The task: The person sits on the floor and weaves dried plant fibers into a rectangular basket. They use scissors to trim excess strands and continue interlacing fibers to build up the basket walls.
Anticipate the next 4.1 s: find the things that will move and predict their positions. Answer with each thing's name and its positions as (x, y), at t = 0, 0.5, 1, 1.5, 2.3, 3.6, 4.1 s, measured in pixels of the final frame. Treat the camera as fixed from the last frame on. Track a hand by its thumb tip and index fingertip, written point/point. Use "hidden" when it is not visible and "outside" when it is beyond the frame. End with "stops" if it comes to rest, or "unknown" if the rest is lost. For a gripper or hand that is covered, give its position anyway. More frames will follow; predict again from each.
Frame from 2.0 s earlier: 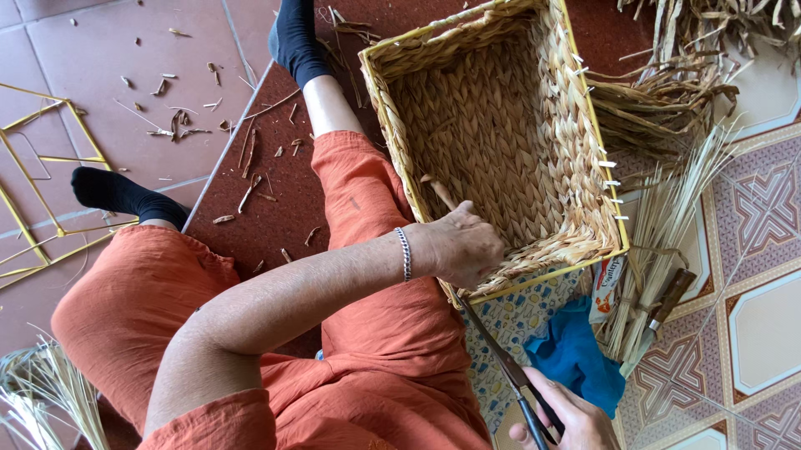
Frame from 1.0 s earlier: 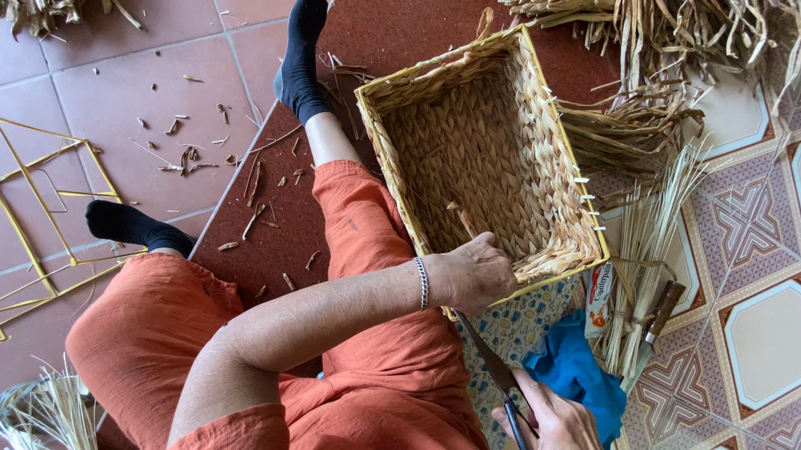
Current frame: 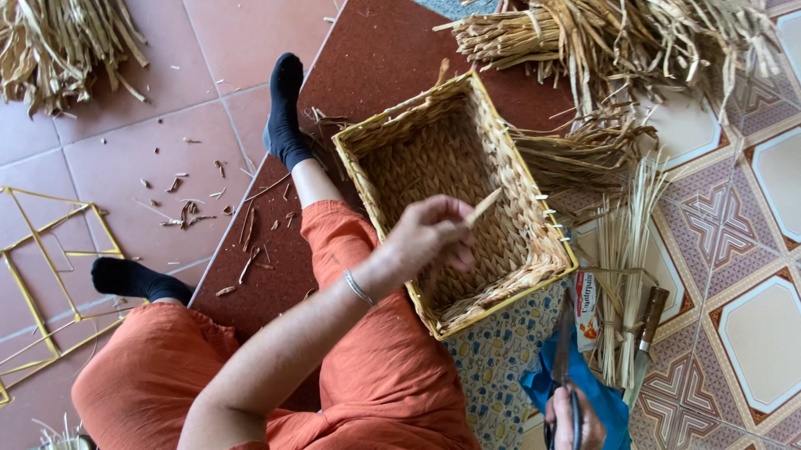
rectangular woven basket: (453, 202) (453, 202) (454, 207) (451, 205) (480, 177) (538, 203) (536, 197)
black-handled scissors: (561, 369) (600, 367) (587, 275) (602, 256) (542, 268) (663, 298) (614, 299)
left hand: (458, 225)/(467, 228) (507, 290)/(522, 252) (372, 157)/(323, 133) (353, 181)/(327, 132) (363, 241)/(346, 193) (508, 227)/(536, 214) (507, 188)/(526, 190)
right hand: (561, 389)/(560, 376) (580, 378)/(587, 365) (599, 278)/(572, 269) (614, 272)/(586, 269) (575, 214)/(548, 195) (635, 335)/(698, 286) (598, 342)/(647, 287)

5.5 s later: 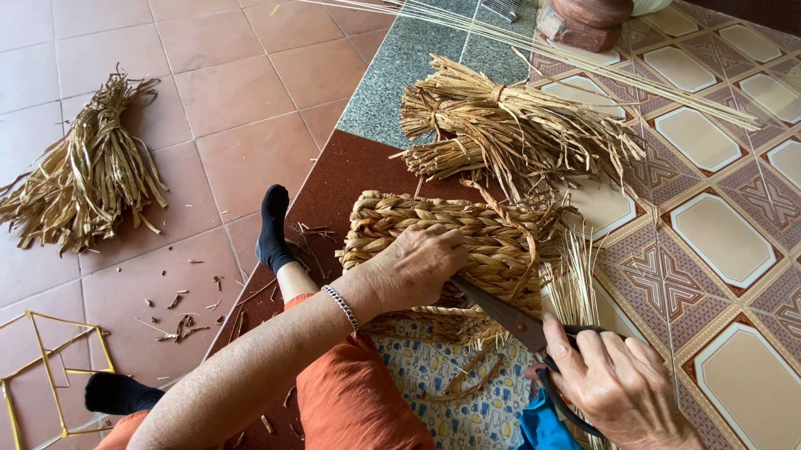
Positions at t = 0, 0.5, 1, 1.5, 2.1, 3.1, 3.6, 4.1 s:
rectangular woven basket: (453, 262) (453, 262) (452, 263) (446, 264) (445, 264) (319, 193) (209, 345) (201, 393)
black-handled scissors: (532, 335) (538, 333) (534, 338) (637, 355) (504, 426) hidden hidden hidden
left hand: (438, 272)/(453, 260) (442, 267)/(453, 260) (465, 256)/(452, 258) (299, 268)/(293, 255) (370, 306)/(347, 253) (178, 202)/(179, 189) (104, 346)/(114, 328) (142, 379)/(86, 378)
right hand: (566, 356)/(551, 314) (560, 362)/(552, 311) (564, 353)/(548, 315) (630, 377)/(627, 356) (486, 429)/(505, 395) (358, 295)/(364, 271) outside/(274, 407) outside/(265, 420)

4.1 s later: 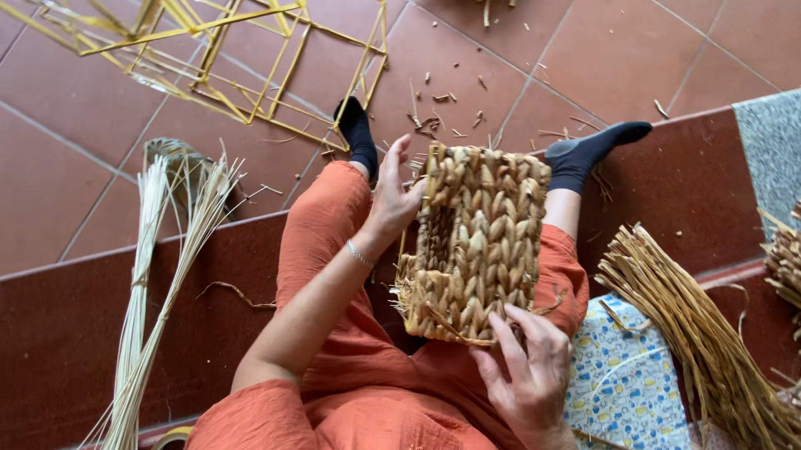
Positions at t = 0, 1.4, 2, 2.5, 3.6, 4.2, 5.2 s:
long dried fiber strand: (488, 340) (391, 237) (365, 233) (377, 236) (405, 278) (368, 267) (350, 256)
left hand: (438, 171)/(412, 125) (371, 212)/(365, 198) (329, 206)/(325, 187) (331, 207)/(340, 204) (387, 281)/(379, 279) (296, 253)/(299, 253) (277, 254)/(279, 240)
right hand: (479, 352)/(497, 323) (444, 290)/(448, 266) (446, 293)/(451, 268) (452, 287)/(454, 267) (421, 278)/(430, 271) (444, 281)/(455, 278) (434, 276)/(432, 258)

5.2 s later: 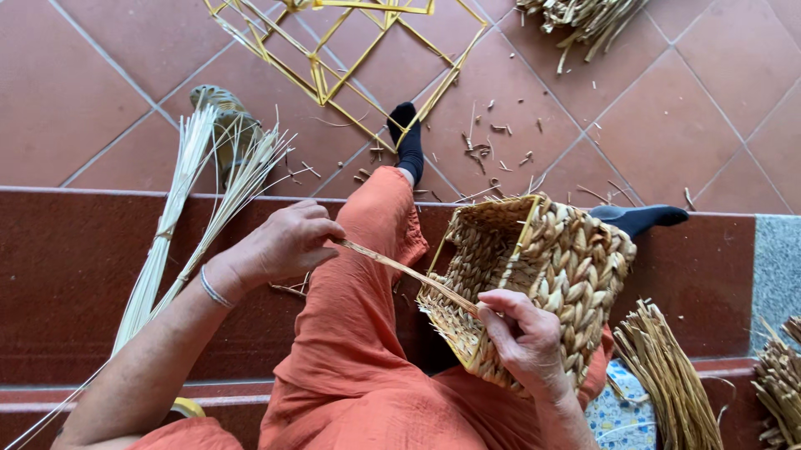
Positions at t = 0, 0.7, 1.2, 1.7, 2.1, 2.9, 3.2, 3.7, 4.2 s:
rectangular woven basket: (526, 288) (526, 286) (536, 287) (534, 290) (550, 298) (557, 304) (550, 303) (555, 308) (554, 297)
long dried fiber strand: (400, 269) (428, 279) (438, 290) (450, 298) (501, 307) (513, 312) (581, 389) outside (549, 363)
left hand: (332, 249)/(336, 235) (396, 276)/(398, 278) (467, 320)/(471, 313) (492, 334)/(499, 324) (541, 351)/(540, 352) (546, 349)/(544, 354) (533, 332)/(538, 339) (538, 358)/(538, 349) (547, 373)/(553, 341)
right hand: (482, 312)/(486, 295) (507, 335)/(515, 326) (491, 335)/(507, 336) (506, 340)/(520, 349) (552, 357)/(560, 362) (567, 367)/(573, 369) (620, 432)/(630, 430) outside (552, 380)/(551, 389)

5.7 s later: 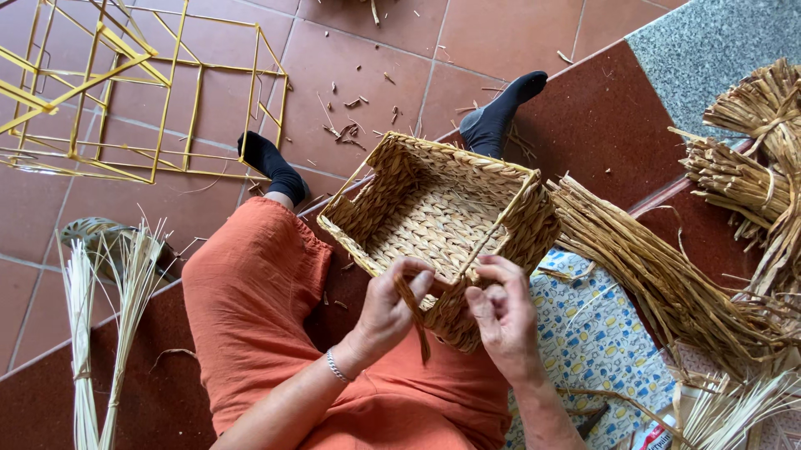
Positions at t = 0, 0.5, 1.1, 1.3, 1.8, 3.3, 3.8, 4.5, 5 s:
long dried fiber strand: (411, 304) (397, 248) (408, 255) (411, 270) (418, 279) (425, 274) (521, 371) (469, 362) (382, 264)
left hand: (433, 276)/(434, 273) (370, 219)/(323, 178) (392, 237)/(404, 240) (429, 285)/(431, 274) (442, 296)/(445, 288) (445, 294)/(451, 277) (432, 300)/(442, 268) (458, 378)/(474, 350) (374, 266)/(381, 259)
right hand: (475, 294)/(480, 278) (455, 319)/(464, 293) (445, 342)/(457, 297) (445, 341)/(457, 299) (446, 340)/(458, 299) (461, 306)/(467, 311) (591, 435)/(597, 442) (455, 292)/(448, 281) (456, 291)/(449, 281)

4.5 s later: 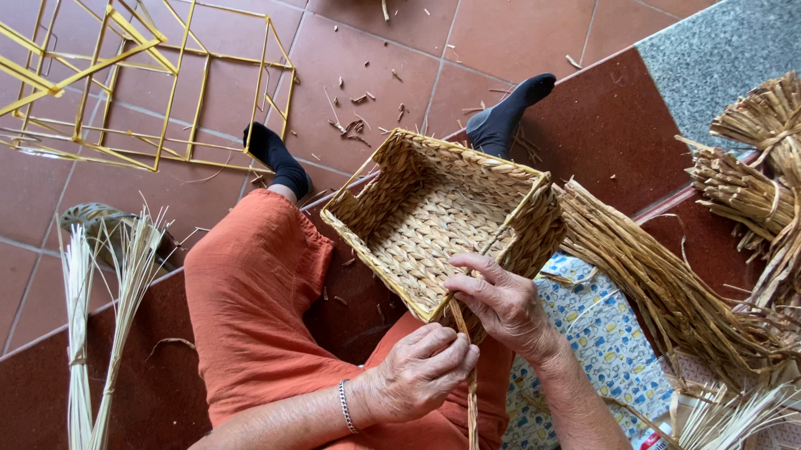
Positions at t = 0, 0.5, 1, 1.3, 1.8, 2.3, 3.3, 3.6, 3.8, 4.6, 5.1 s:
long dried fiber strand: (469, 363) (385, 261) (397, 246) (407, 259) (415, 290) (421, 294) (429, 288) (429, 289) (429, 288) (427, 289) (490, 364)
left hand: (458, 378)/(475, 350) (377, 263)/(384, 256) (390, 246)/(391, 214) (388, 238)/(385, 234) (427, 303)/(419, 291) (439, 311)/(435, 290) (441, 309)/(450, 291) stops
right hand: (457, 293)/(451, 281) (458, 291)/(451, 281) (458, 323)/(449, 303) (454, 321)/(449, 304) (450, 338)/(449, 311) (448, 334)/(450, 310) (446, 334)/(452, 311) (447, 334)/(453, 311) (448, 334)/(453, 313) (446, 318)/(460, 306) (541, 404)/(546, 415)

